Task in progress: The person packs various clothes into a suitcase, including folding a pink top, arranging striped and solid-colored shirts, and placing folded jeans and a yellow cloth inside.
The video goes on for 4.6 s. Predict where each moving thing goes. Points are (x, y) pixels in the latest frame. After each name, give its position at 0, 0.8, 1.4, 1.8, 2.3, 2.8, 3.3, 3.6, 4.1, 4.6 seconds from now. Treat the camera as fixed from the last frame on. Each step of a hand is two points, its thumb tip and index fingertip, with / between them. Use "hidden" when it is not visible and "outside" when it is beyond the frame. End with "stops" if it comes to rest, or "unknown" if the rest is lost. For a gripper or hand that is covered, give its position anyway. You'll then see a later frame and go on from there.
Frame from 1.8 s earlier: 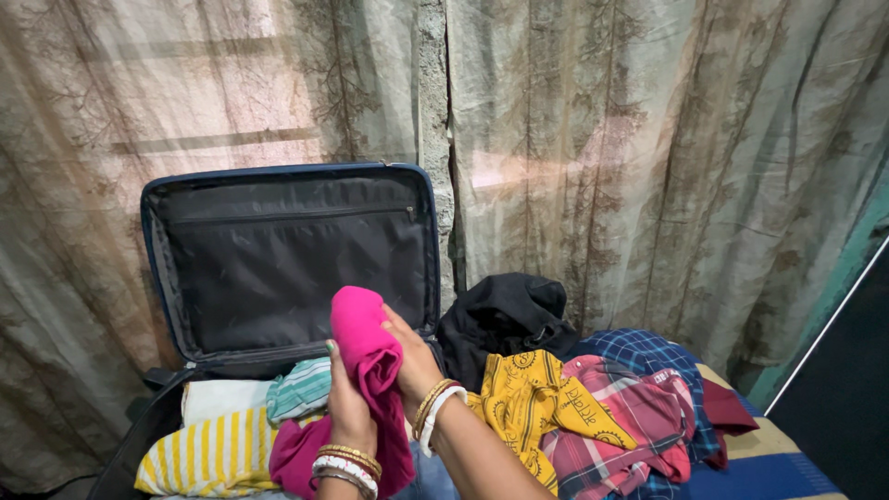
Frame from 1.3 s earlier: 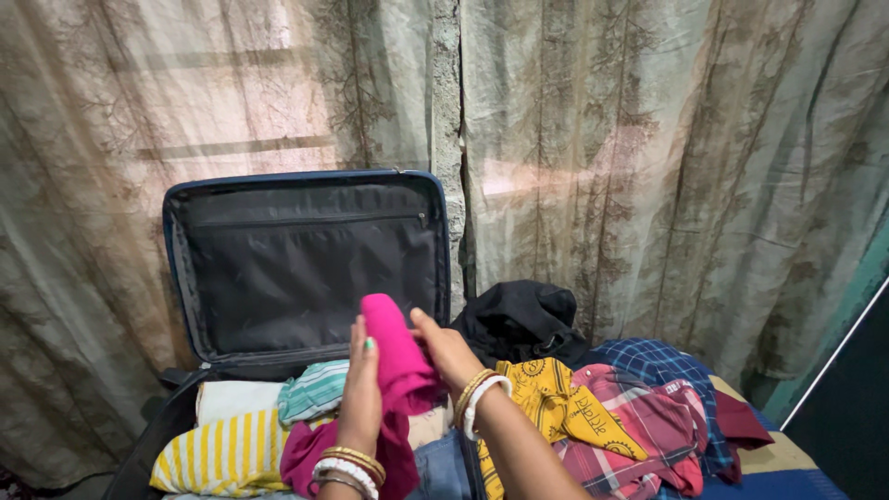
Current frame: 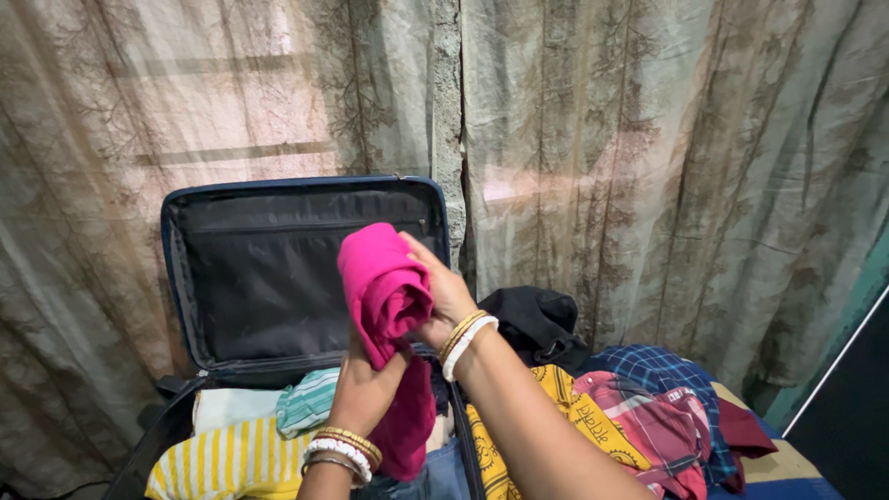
bright pink top: (386, 306) (423, 343) (393, 348) (371, 325) (360, 342) (408, 338) (400, 353) (396, 350) (375, 333) (330, 383)
left hand: (405, 352)/(365, 303) (424, 388)/(388, 292) (336, 310)/(337, 298) (312, 337)/(350, 321) (301, 309)/(323, 278) (412, 371)/(357, 291) (362, 386)/(359, 307) (362, 381)/(347, 296) (351, 352)/(369, 325) (274, 396)/(307, 379)
right hand: (412, 249)/(398, 230) (417, 297)/(405, 295) (384, 301)/(386, 278) (383, 266)/(377, 244) (383, 306)/(382, 296) (438, 283)/(412, 289) (426, 306)/(396, 321) (420, 320)/(397, 322) (414, 300)/(382, 308) (379, 309)/(346, 330)

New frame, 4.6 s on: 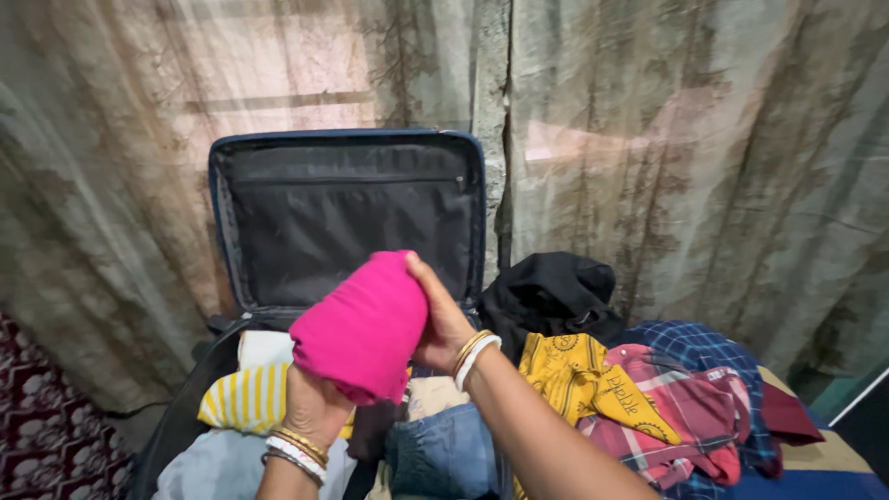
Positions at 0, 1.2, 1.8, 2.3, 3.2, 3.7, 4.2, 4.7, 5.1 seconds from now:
bright pink top: (363, 331) (216, 438) (197, 437) (200, 436) (213, 427) (208, 435) stops
teal and white striped shirt: (330, 347) (330, 347) (330, 347) (330, 347) (330, 347) (330, 347) (313, 318) (265, 330) (267, 333)
left hand: (309, 339)/(340, 326) (231, 491)/(190, 455) (251, 493)/(212, 436) outside/(224, 433) outside/(228, 425) (282, 499)/(224, 429) (310, 437)/(286, 401) (273, 428)/(253, 400) (259, 388)/(265, 348)
right hand: (414, 261)/(380, 280) (238, 438)/(238, 397) (228, 455)/(223, 415) (242, 452)/(234, 417) (270, 416)/(257, 390) (313, 400)/(293, 360) (371, 352)/(348, 326) (278, 383)/(254, 351) (304, 394)/(284, 345)

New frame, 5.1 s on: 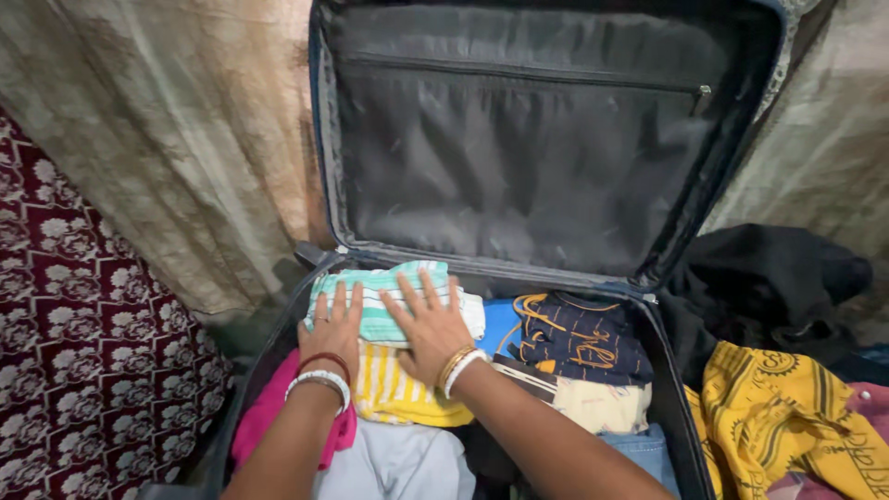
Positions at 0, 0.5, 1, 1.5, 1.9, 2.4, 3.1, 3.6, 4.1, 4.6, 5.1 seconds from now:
teal and white striped shirt: (385, 301) (382, 297) (386, 308) (381, 307) (382, 311) (348, 308) stops
folded blue jeans: (636, 456) (636, 456) (636, 456) (636, 456) (636, 456) (636, 456) outside (597, 499) (511, 411) (506, 313) (484, 329)
left hand: (350, 330)/(358, 282) (338, 319)/(353, 280) (325, 325)/(344, 275) (360, 349)/(363, 285) (363, 353)/(365, 289) (469, 410)/(464, 341) outside/(560, 437) (534, 470)/(528, 417) (472, 389)/(478, 369) (454, 294)/(465, 286) (437, 314)/(411, 283)
right hand: (404, 354)/(385, 289) (442, 328)/(408, 281) (477, 315)/(480, 298) (387, 337)/(407, 281) (388, 342)/(409, 289) (495, 359)/(498, 349) (570, 434)/(589, 410) (587, 450)/(558, 410) (547, 364)/(522, 355) (569, 304)/(531, 306) (534, 340)/(539, 297)

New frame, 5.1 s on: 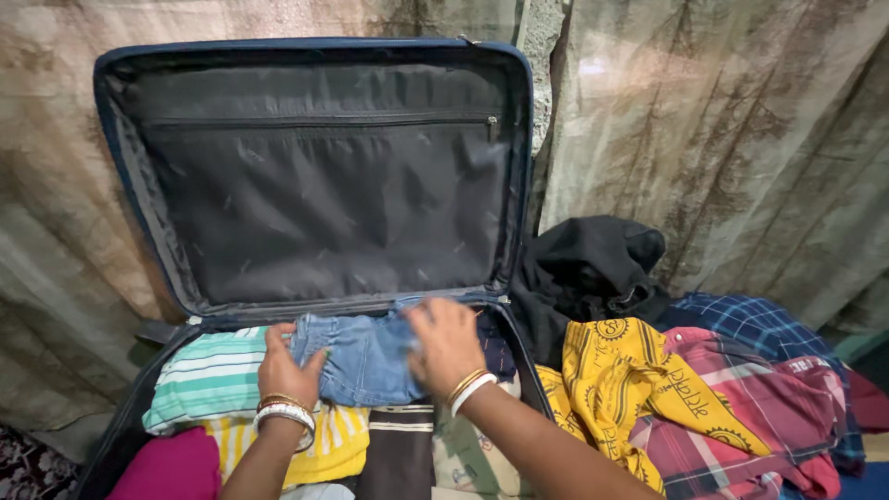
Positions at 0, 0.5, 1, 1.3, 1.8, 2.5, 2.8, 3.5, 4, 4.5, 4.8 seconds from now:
folded blue jeans: (368, 356) (378, 356) (375, 358) (374, 354) (360, 343) (312, 337) stops
yellow printed garment: (625, 386) (625, 386) (625, 386) (625, 386) (625, 386) (625, 386) (614, 414) (579, 367) (531, 381) (464, 350) (510, 425)
left hand: (323, 353)/(289, 329) (355, 371)/(348, 334) (353, 372)/(346, 336) (351, 372)/(343, 336) (401, 368)/(388, 329) (594, 447)/(581, 378) (557, 423)/(554, 411) (554, 253)/(544, 245) (429, 217)/(463, 191) (275, 193)/(298, 188) (414, 293)/(388, 201)
right hand: (415, 353)/(412, 312) (397, 368)/(400, 326) (393, 369)/(400, 325) (403, 363)/(408, 326) (462, 403)/(447, 354) (586, 441)/(603, 386) (591, 414)/(587, 408) (559, 195)/(563, 190) (487, 277)/(550, 109) (582, 205)/(568, 179) (522, 198)/(481, 185)

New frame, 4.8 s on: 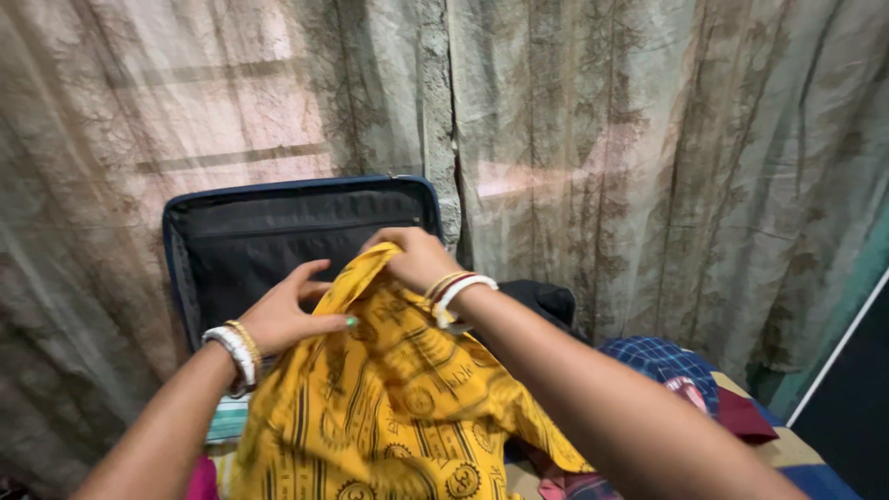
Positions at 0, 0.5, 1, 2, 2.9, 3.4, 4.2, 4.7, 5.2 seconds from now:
yellow printed garment: (382, 389) (355, 392) (399, 422) (407, 363) (432, 384) (397, 336) (422, 363) (380, 337) (300, 159)
left hand: (336, 320)/(327, 268) (231, 266)/(237, 257) (381, 344)/(383, 324) (398, 261)/(404, 261) (396, 320)/(397, 312) (347, 262)/(365, 264) (329, 282)/(349, 295) (305, 302)/(317, 302) (300, 195)/(242, 121)
right hand: (390, 257)/(370, 252) (433, 357)/(429, 344) (395, 342)/(401, 323) (436, 315)/(446, 270) (441, 251)/(424, 246) (442, 253)/(433, 255) (462, 344)/(465, 306) (420, 260)/(419, 255) (329, 167)/(370, 97)

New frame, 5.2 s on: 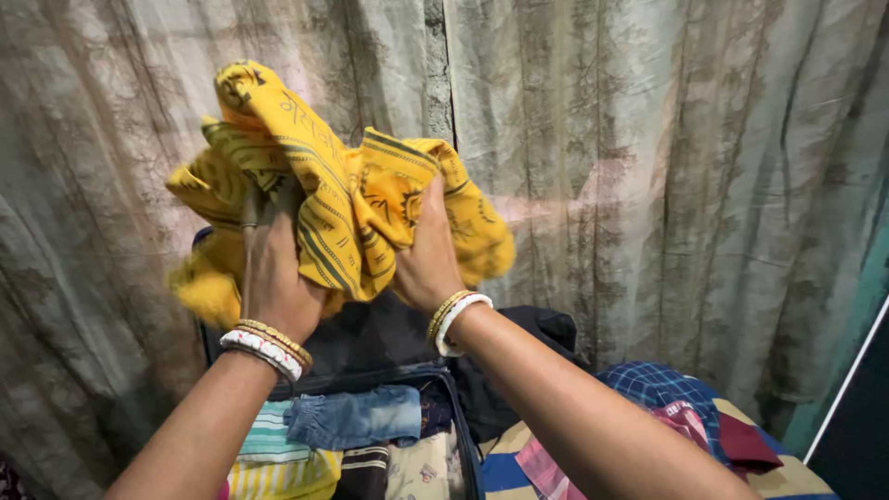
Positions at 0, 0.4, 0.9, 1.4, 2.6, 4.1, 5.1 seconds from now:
yellow printed garment: (340, 208) (368, 323) (376, 393) (397, 379) (414, 349) (360, 359) (387, 350)
left hand: (339, 237)/(296, 178) (296, 259)/(283, 240) (275, 327)/(291, 327) (353, 319)/(328, 296) (386, 403)/(367, 349) (270, 317)/(259, 308) (258, 306)/(247, 307)
right hand: (365, 214)/(399, 158) (439, 204)/(431, 191) (455, 287)/(446, 295) (426, 252)/(410, 259) (436, 270)/(428, 269) (485, 262)/(479, 250) (471, 257)/(483, 265)

